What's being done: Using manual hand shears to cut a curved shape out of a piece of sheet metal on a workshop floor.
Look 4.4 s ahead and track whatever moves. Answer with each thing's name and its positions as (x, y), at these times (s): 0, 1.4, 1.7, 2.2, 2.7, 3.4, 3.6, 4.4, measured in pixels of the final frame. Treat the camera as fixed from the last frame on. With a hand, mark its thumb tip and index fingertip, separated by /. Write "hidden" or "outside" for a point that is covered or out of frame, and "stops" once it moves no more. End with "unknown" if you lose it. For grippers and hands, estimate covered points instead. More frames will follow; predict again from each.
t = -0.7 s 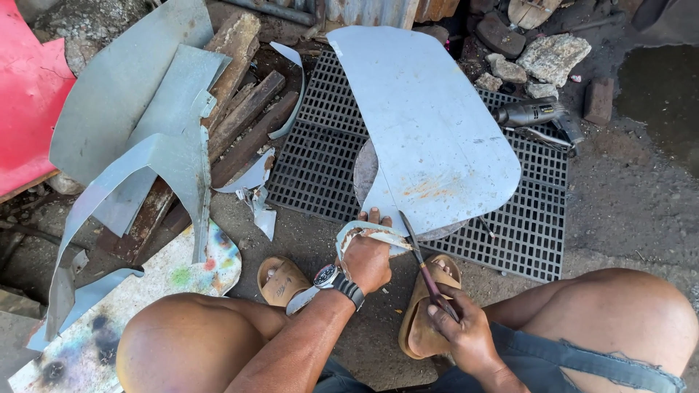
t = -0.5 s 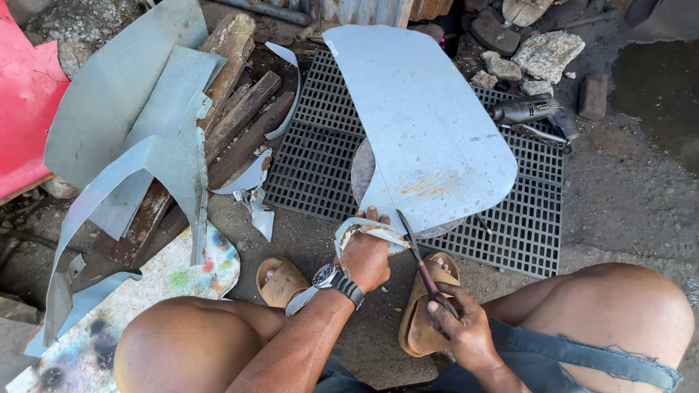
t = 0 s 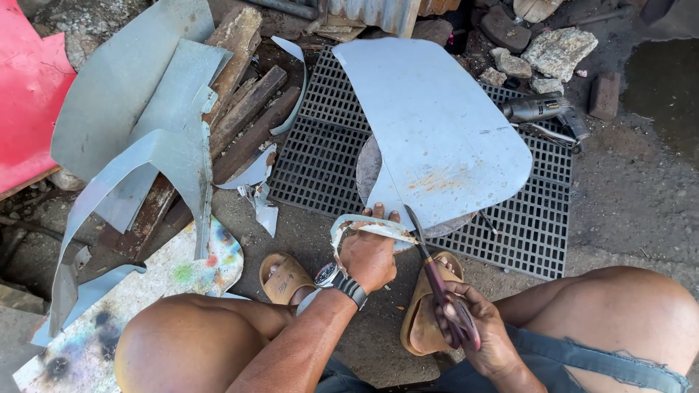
left hand: (393, 259)/(395, 215) (387, 262)/(399, 219) (387, 260)/(398, 220) (386, 257)/(399, 217) (391, 255)/(403, 222) (389, 259)/(402, 224) (391, 261)/(405, 226) (387, 260)/(396, 230)
right hand: (446, 309)/(441, 289) (435, 292)/(431, 277) (432, 294)/(431, 283) (448, 306)/(438, 283) (430, 289)/(431, 277) (441, 290)/(432, 273) (444, 280)/(429, 286) (447, 289)/(435, 283)

